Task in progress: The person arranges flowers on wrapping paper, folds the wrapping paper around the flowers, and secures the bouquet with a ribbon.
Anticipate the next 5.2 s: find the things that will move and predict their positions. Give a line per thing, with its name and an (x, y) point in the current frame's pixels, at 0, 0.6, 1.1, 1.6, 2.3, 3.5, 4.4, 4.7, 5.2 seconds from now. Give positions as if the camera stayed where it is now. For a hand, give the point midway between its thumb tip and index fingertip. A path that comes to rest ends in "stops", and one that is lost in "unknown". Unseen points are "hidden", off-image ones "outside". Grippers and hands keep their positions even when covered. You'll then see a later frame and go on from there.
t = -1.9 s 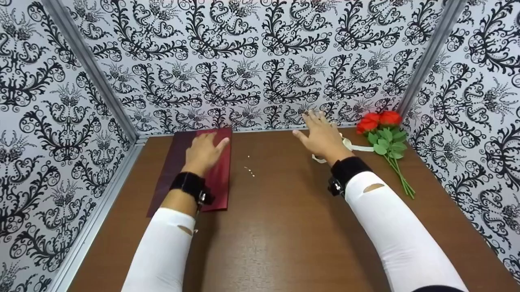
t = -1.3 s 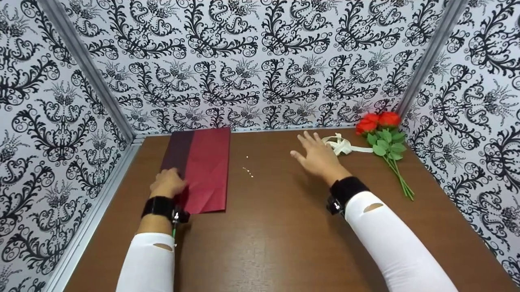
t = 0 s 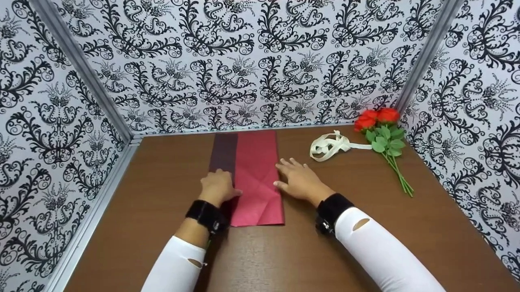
maroon and red wrapping paper: (246, 177) (262, 176) (260, 177) (257, 181) (271, 185) (266, 194) stops
left hand: (237, 189) (244, 194) (247, 195) (232, 191) (229, 190) (230, 189) (237, 190) stops
right hand: (277, 176) (262, 204) (259, 200) (289, 182) unknown

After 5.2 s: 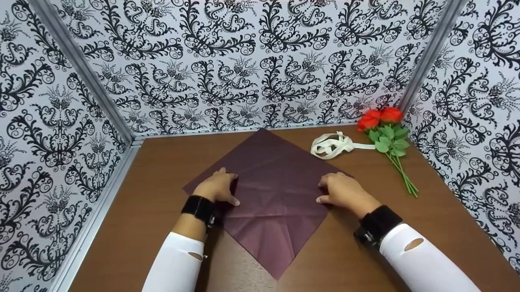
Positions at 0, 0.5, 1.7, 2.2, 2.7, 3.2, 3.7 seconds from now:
red rose with stem: (394, 145) (394, 145) (396, 131) (305, 147) (275, 153) (266, 154) (267, 155)
right hand: (320, 196) (356, 169) (389, 158) (309, 175) (281, 182) (279, 180) (277, 179)

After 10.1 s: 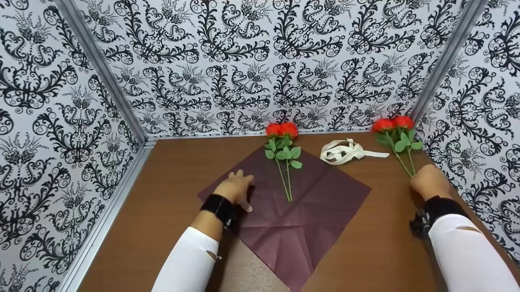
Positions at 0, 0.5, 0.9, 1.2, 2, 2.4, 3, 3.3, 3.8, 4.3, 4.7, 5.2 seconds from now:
red rose with stem: (409, 153) (413, 144) (382, 132) (327, 145) (283, 158) (280, 158) (269, 162) stops
right hand: (422, 185) (423, 173) (382, 160) (333, 174) (288, 184) (284, 188) (286, 190) (286, 189) (312, 178) (407, 175) (417, 185) (402, 177)

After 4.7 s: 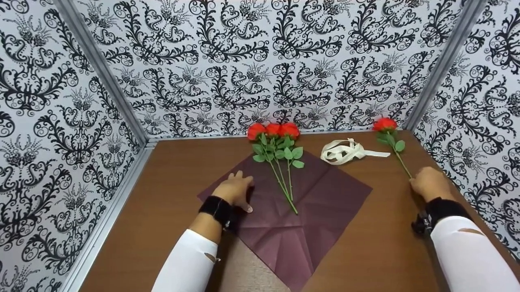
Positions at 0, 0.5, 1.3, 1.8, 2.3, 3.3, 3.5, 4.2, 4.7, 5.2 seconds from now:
red rose with stem: (400, 157) (395, 158) (310, 150) (284, 156) stops
right hand: (418, 184) (403, 177) (311, 184) (283, 187) (282, 191) (305, 207) (315, 214) (331, 235) (333, 240) (332, 231)

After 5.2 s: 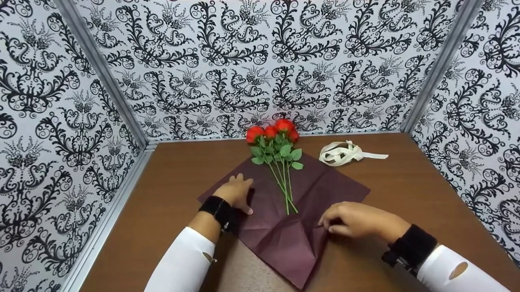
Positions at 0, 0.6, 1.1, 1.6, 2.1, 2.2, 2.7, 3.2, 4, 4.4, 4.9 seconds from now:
left hand: (255, 200) (254, 199) (254, 197) (262, 186) (284, 214) (283, 215) (281, 216) (273, 222) (267, 224) (273, 224) (273, 223)
right hand: (331, 232) (334, 222) (328, 210) (328, 211) (327, 208) (323, 206) (303, 216) (293, 215) (289, 221) (288, 222) (292, 218)

